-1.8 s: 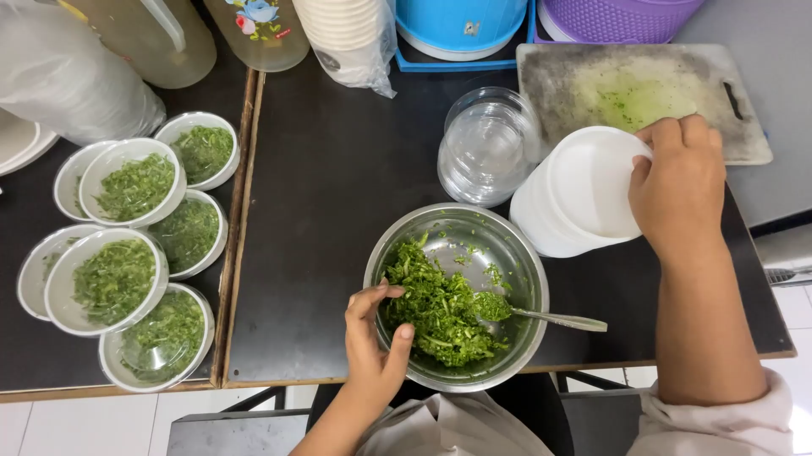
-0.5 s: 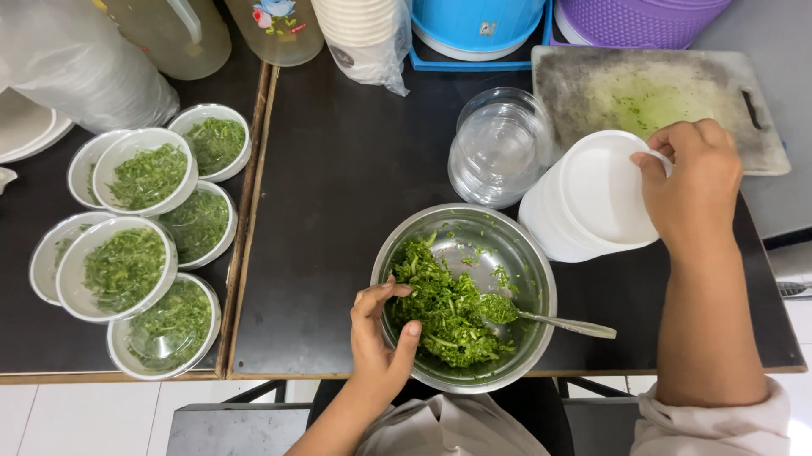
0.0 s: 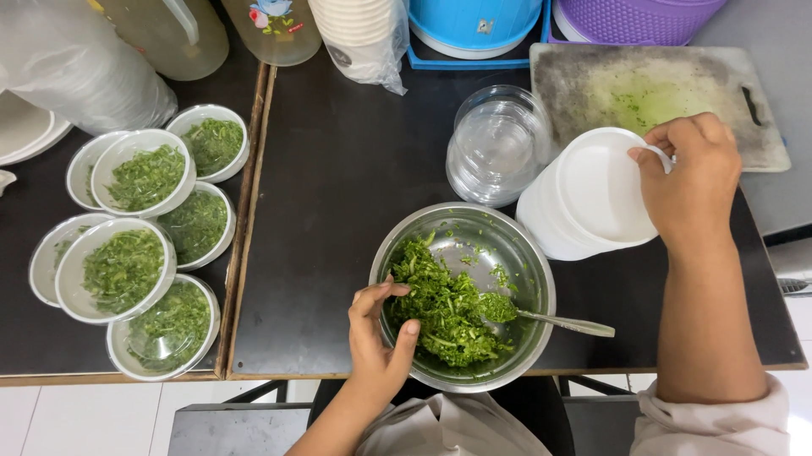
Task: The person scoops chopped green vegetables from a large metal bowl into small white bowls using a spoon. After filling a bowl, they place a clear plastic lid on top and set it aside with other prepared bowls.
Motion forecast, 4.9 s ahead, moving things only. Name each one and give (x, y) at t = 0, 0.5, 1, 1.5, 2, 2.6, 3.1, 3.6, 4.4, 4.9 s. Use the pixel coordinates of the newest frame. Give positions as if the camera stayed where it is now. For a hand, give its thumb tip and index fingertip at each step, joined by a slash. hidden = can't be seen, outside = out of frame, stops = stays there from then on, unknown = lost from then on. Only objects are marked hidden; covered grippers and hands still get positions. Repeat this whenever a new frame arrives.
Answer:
small white bowl: (614, 185) (615, 185) (615, 186) (614, 185) (616, 185) (617, 185) (623, 181) (653, 179) (496, 337) (440, 333)
left hand: (410, 322)/(390, 289) (408, 324)/(387, 291) (409, 325)/(389, 291) (385, 329)/(366, 305) (386, 321)/(367, 296) (386, 320)/(367, 295) (385, 319)/(366, 294) (385, 317)/(366, 293) (388, 337)/(401, 281) (387, 331)/(388, 288)
right hand: (638, 153)/(652, 144) (641, 150)/(656, 145) (645, 149)/(657, 144) (632, 149)/(650, 135) (638, 145)/(649, 133) (643, 143)/(651, 127) (655, 138)/(662, 133) (718, 152)/(716, 136) (555, 299)/(521, 257) (561, 316)/(538, 275)

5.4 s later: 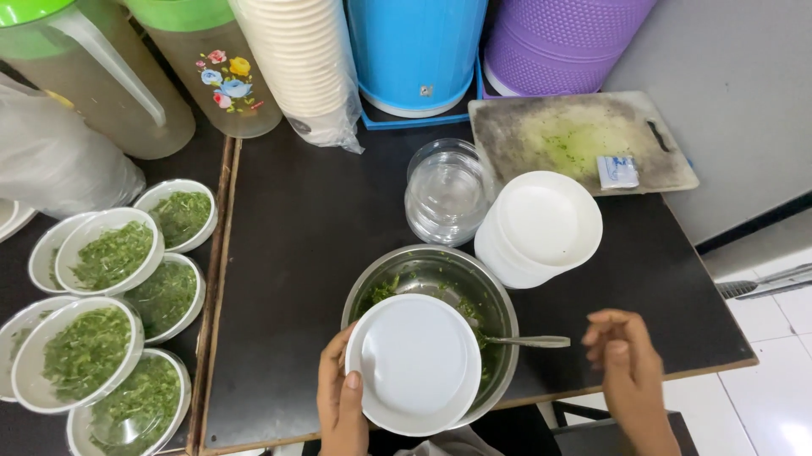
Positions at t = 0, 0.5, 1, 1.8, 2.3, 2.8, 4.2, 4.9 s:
small white bowl: (414, 365) (413, 366) (393, 357) (360, 318) (365, 313) (367, 313) (427, 344) (424, 347)
metal spoon: (510, 341) (506, 337) (510, 325) (474, 337) (482, 336) (482, 338) (490, 398) (480, 402)
left hand: (355, 373)/(356, 329) (347, 370)/(355, 329) (320, 368)/(339, 336) (317, 368)/(318, 326) (334, 373)/(314, 321) (338, 374)/(317, 325) (369, 367)/(370, 316) (367, 368)/(367, 318)
right hand: (618, 339)/(592, 323) (523, 337)/(515, 333) (553, 329)/(533, 325) (513, 338)/(499, 343) (522, 334)/(507, 341) (516, 326)/(502, 340) outside/(559, 430) outside/(541, 434)

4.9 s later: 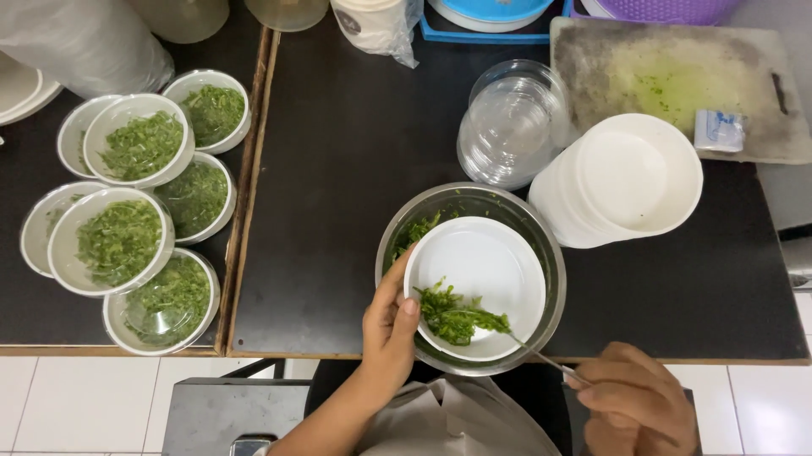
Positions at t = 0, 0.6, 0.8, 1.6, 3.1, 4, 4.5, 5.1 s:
small white bowl: (475, 289) (477, 294) (473, 289) (438, 255) (428, 249) (428, 247) (436, 244) (436, 244)
metal spoon: (548, 360) (522, 348) (552, 336) (533, 329) (527, 317) (549, 296) (545, 308) (563, 295)
left hand: (411, 300)/(413, 248) (413, 298)/(417, 247) (411, 300)/(411, 249) (385, 294)/(377, 244) (374, 287)/(368, 237) (379, 291)/(368, 240) (393, 292)/(374, 239) (396, 294)/(372, 240)
right hand: (616, 429)/(584, 396) (581, 389)/(552, 385) (669, 442)/(601, 383) (565, 328)/(545, 340) (548, 314)/(530, 321) (586, 286)/(561, 300) (560, 295)/(543, 321) (608, 274)/(587, 294)

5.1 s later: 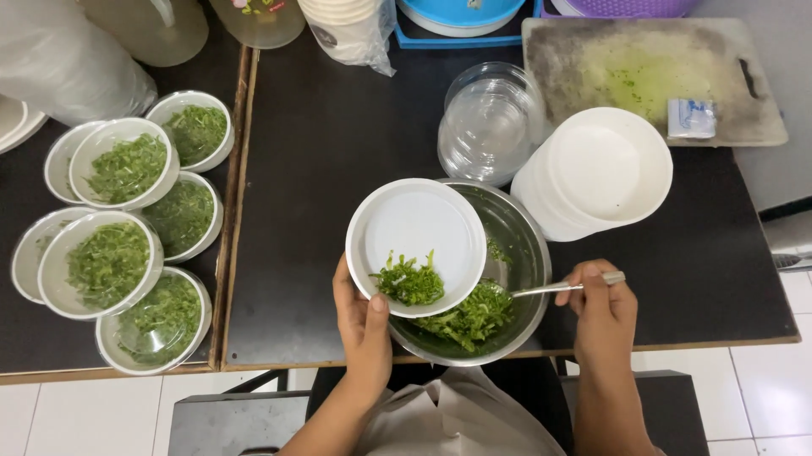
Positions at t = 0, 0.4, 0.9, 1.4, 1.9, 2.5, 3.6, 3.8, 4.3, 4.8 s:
small white bowl: (416, 247) (420, 245) (454, 277) (456, 288) (409, 247) (413, 248) (419, 250) stops
metal spoon: (548, 289) (617, 285) (523, 310) (495, 321) (640, 300) (551, 273) (525, 285) (552, 280) (556, 281) (621, 275)
left hand: (379, 299)/(355, 247) (390, 299)/(360, 245) (399, 299)/(393, 249) (397, 299)/(399, 248) (362, 296)/(352, 245) (365, 297)/(354, 245) (371, 295)/(358, 245) (370, 296)/(357, 246) (372, 299)/(358, 248) (387, 299)/(361, 245)
right hand: (589, 266)/(571, 286) (685, 269)/(663, 294) (586, 370)/(564, 348) (549, 374)/(528, 354) (719, 312)/(690, 317) (576, 287)/(559, 292) (554, 277)/(536, 288) (587, 268)/(567, 280) (595, 263)/(574, 279) (697, 265)/(674, 283)

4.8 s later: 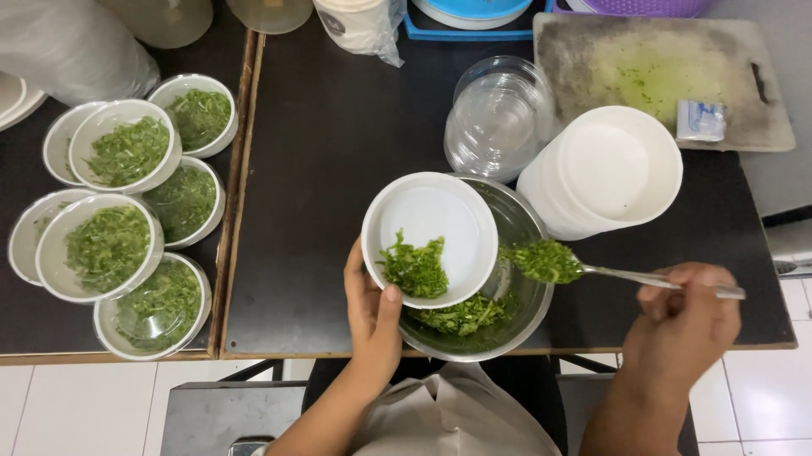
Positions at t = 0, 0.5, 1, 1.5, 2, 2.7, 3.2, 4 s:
small white bowl: (429, 239) (456, 273) (461, 277) (458, 273) (458, 277) (456, 270) (457, 269) (409, 241)
metal spoon: (627, 275) (507, 292) (505, 308) (516, 298) (499, 301) (493, 313) (505, 300) (554, 266)
left hand: (393, 291)/(367, 236) (400, 288)/(401, 238) (400, 286)/(405, 239) (401, 284)/(402, 238) (398, 285)/(403, 237) (403, 285)/(402, 235) (404, 286)/(405, 234) (362, 285)/(351, 239)
right hand: (705, 268)/(680, 284) (559, 340)/(532, 321) (560, 353)/(536, 344) (565, 342)/(537, 325) (546, 341)/(523, 328) (544, 344)/(518, 331) (553, 332)/(529, 323) (580, 279)/(561, 273)

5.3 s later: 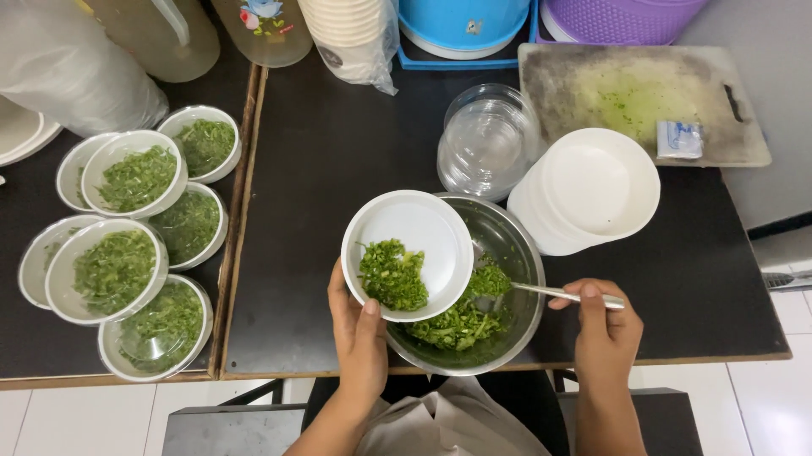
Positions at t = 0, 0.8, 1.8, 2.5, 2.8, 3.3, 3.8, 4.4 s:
small white bowl: (407, 256) (425, 259) (464, 295) (468, 312) (466, 312) (462, 303) (457, 286) (455, 283)
metal spoon: (548, 290) (613, 297) (520, 315) (523, 319) (528, 305) (530, 332) (540, 326) (521, 294)
left hand: (373, 303)/(349, 254) (392, 305)/(367, 252) (418, 319)/(406, 265) (416, 320)/(415, 267) (416, 318)/(417, 267) (411, 315)/(408, 263) (412, 314)/(400, 262) (423, 324)/(397, 263)
right hand: (588, 285)/(568, 290) (676, 299)/(655, 305) (572, 357)/(549, 345) (581, 353)/(556, 348) (580, 339)/(555, 331) (582, 367)/(559, 357) (596, 372)/(571, 354) (563, 332)/(545, 320)

